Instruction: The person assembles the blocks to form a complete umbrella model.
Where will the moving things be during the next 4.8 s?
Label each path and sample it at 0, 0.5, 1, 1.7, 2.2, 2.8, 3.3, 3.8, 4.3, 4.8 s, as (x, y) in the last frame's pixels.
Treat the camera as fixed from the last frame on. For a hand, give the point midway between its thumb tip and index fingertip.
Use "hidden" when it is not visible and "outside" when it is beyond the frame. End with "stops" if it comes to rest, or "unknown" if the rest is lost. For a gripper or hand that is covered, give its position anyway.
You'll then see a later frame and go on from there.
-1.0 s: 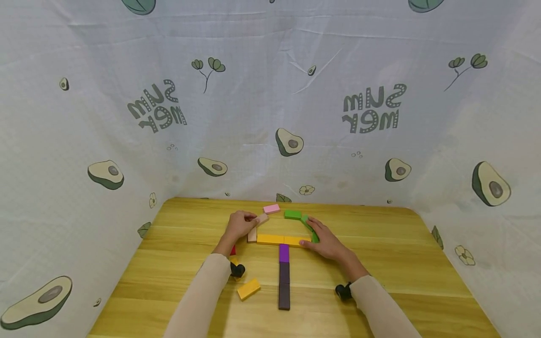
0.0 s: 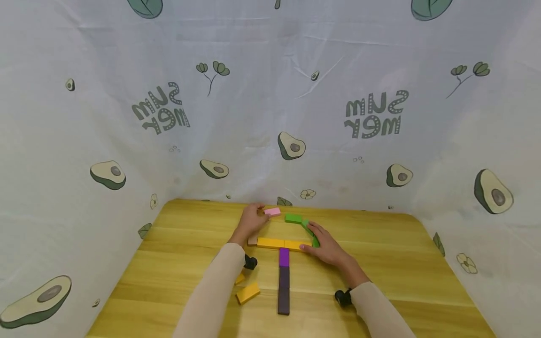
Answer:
left hand: (277, 212) (281, 216) (284, 218) (283, 219) (281, 218) (279, 219) (278, 227) (269, 239) (266, 260) (272, 283)

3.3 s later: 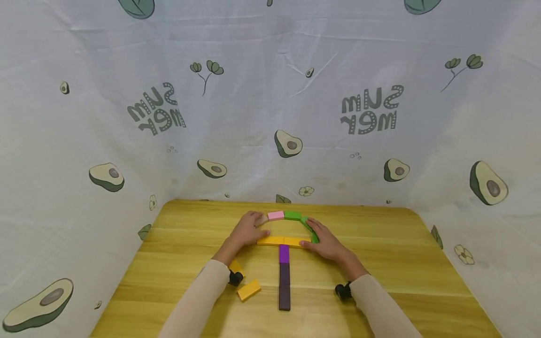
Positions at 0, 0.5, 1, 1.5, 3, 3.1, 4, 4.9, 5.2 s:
yellow rectangular block: (249, 290) (249, 290) (249, 290) (249, 290) (249, 291) (250, 291) (269, 318) stops
left hand: (276, 225) (268, 237) (265, 257) (271, 280) (266, 292) (267, 293) (287, 322) stops
right hand: (314, 232) (318, 231) (308, 260) (294, 280) unknown

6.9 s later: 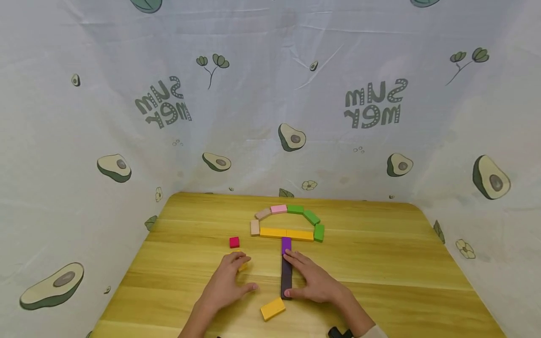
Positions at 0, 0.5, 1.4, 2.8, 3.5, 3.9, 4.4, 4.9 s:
yellow rectangular block: (242, 266) (242, 266) (241, 264) (250, 295) stops
left hand: (263, 274) (252, 262) (253, 267) (265, 300) (265, 301) (265, 301) (258, 276) (247, 249)

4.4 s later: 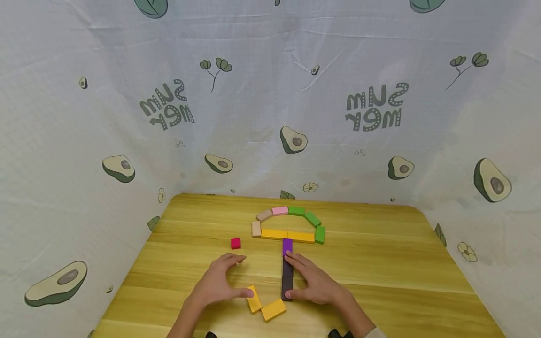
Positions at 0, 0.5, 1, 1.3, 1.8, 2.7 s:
red cube: (236, 243) (236, 243) (236, 243) (235, 243) (247, 259) (250, 277)
left hand: (258, 277) (248, 250) (246, 244) (246, 244) (258, 262) (261, 280)

